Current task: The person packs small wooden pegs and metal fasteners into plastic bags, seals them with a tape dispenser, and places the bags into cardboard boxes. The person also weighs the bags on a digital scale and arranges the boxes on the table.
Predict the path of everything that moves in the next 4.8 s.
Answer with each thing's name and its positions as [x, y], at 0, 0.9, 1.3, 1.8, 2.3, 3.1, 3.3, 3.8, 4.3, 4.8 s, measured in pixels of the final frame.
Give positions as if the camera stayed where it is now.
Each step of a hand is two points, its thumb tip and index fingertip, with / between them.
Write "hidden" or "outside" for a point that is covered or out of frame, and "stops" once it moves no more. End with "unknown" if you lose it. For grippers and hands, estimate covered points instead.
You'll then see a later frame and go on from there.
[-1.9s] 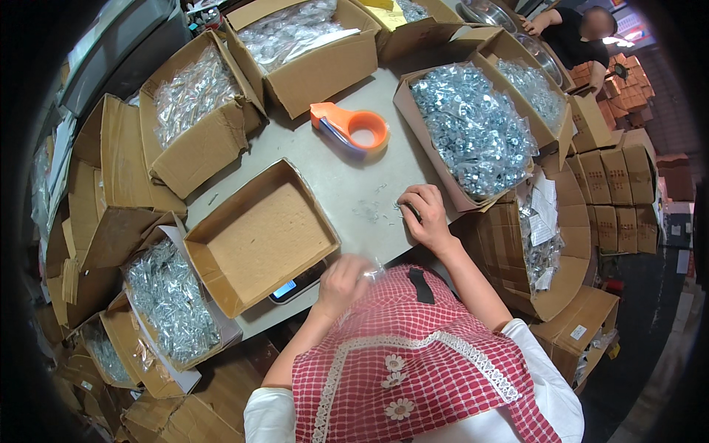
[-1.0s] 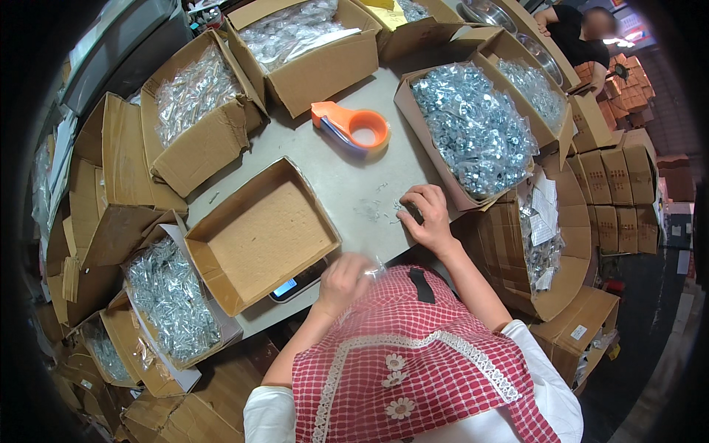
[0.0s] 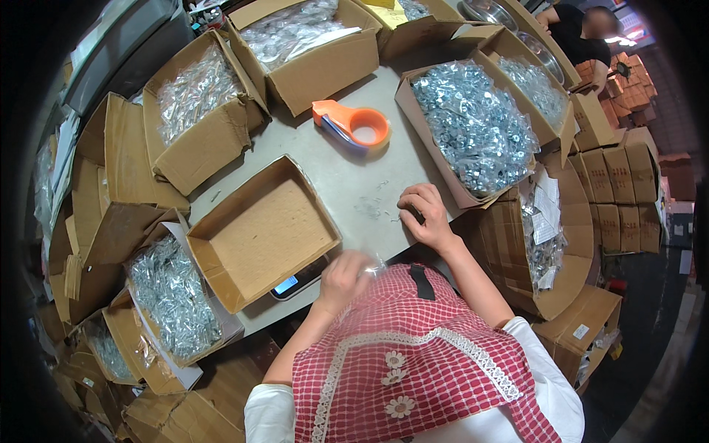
pile of small metal screws: [394, 206] [382, 203] [379, 204] [376, 204] stops
right hand: [403, 215]/[403, 204] [402, 194]/[399, 186] [402, 192]/[397, 186] [389, 193]/[382, 186] [394, 218]/[383, 194] [391, 210]/[387, 202] [400, 207]/[397, 201] [382, 212]/[383, 203] [397, 209]/[393, 202] [390, 207]/[383, 196]

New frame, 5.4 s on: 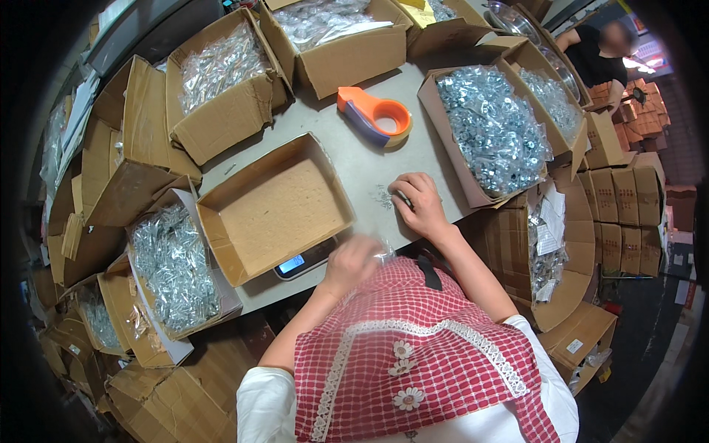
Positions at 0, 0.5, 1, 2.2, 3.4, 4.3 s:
right hand: [397, 198]/[395, 189] [413, 202]/[410, 195] [392, 210]/[393, 199] [391, 211]/[390, 202] [389, 198]/[388, 190] [403, 198]/[399, 189]

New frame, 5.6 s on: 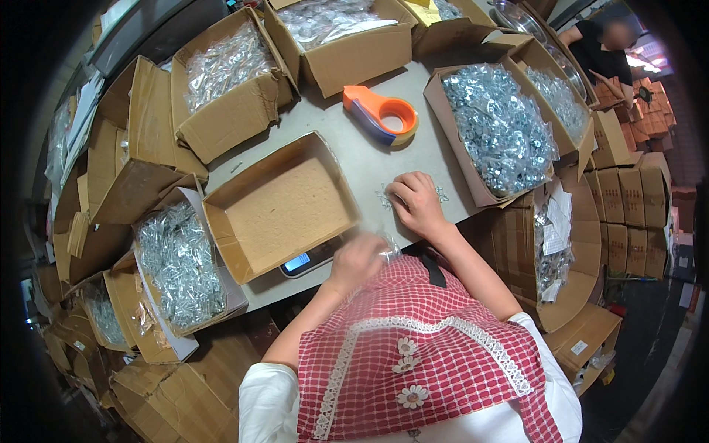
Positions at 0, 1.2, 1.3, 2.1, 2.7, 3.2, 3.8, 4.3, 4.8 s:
pile of small metal screws: [387, 197] [384, 201] [384, 202] [384, 198] [383, 197] [438, 195] stops
right hand: [395, 198]/[391, 191] [410, 195]/[407, 188] [413, 194]/[411, 187] [397, 208]/[396, 202] [406, 202]/[405, 194] [394, 204]/[392, 198] [386, 207]/[388, 196] [385, 205]/[384, 196] [397, 201]/[396, 194]

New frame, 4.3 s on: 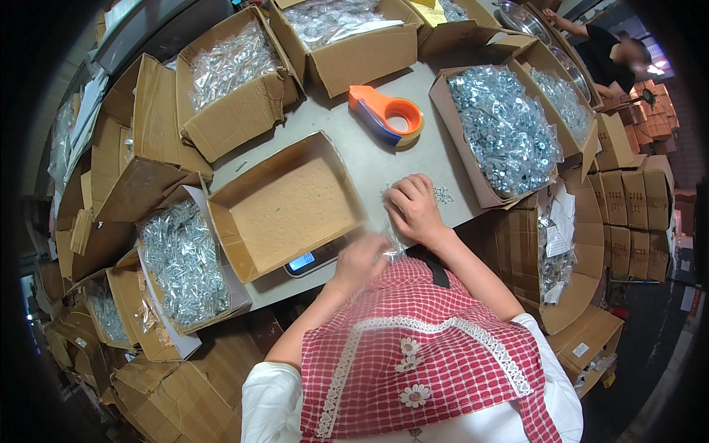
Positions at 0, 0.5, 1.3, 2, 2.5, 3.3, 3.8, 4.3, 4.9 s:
small clear plastic bag: [393, 251] [393, 250] [393, 250] [393, 250] [392, 249] [391, 247] [412, 240] [409, 238] [418, 221]
left hand: [382, 254]/[385, 246] [382, 253]/[385, 245] [385, 256]/[386, 244] [385, 256]/[387, 245] [383, 256]/[385, 244] [381, 253]/[384, 242] [399, 241]/[399, 236] [404, 238]/[395, 235] [408, 242]/[406, 217]
right hand: [389, 205]/[389, 196] [402, 202]/[400, 194] [385, 206]/[389, 195] [405, 204]/[402, 193] [388, 199]/[383, 191] [393, 203]/[389, 196] [426, 240]/[419, 223] [416, 247]/[414, 233] [433, 219]/[434, 213]

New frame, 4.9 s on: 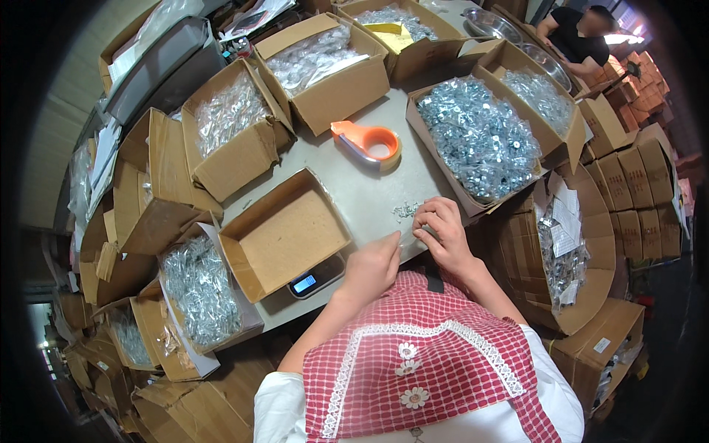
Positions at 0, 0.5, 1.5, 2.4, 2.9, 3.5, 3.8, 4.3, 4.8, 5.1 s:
small clear plastic bag: [407, 237] [403, 238] [408, 242] [407, 226] [412, 237] [417, 242] [423, 244] [425, 243] [418, 243] [410, 240]
left hand: [401, 258]/[396, 235] [408, 256]/[390, 212] [424, 259]/[404, 219] [401, 232]/[395, 216] [397, 234]/[401, 219] [401, 240]/[388, 219] [409, 244]/[402, 233] [395, 245]/[399, 242] [400, 247]/[398, 238] [393, 244]/[391, 240]
right hand: [419, 234]/[419, 227] [414, 261]/[410, 249] [416, 261]/[413, 255] [428, 230]/[421, 220] [415, 224]/[410, 212] [430, 240]/[447, 218] [425, 254]/[435, 230] [443, 251]/[448, 226] [432, 250]/[435, 226] [431, 247]/[428, 222]

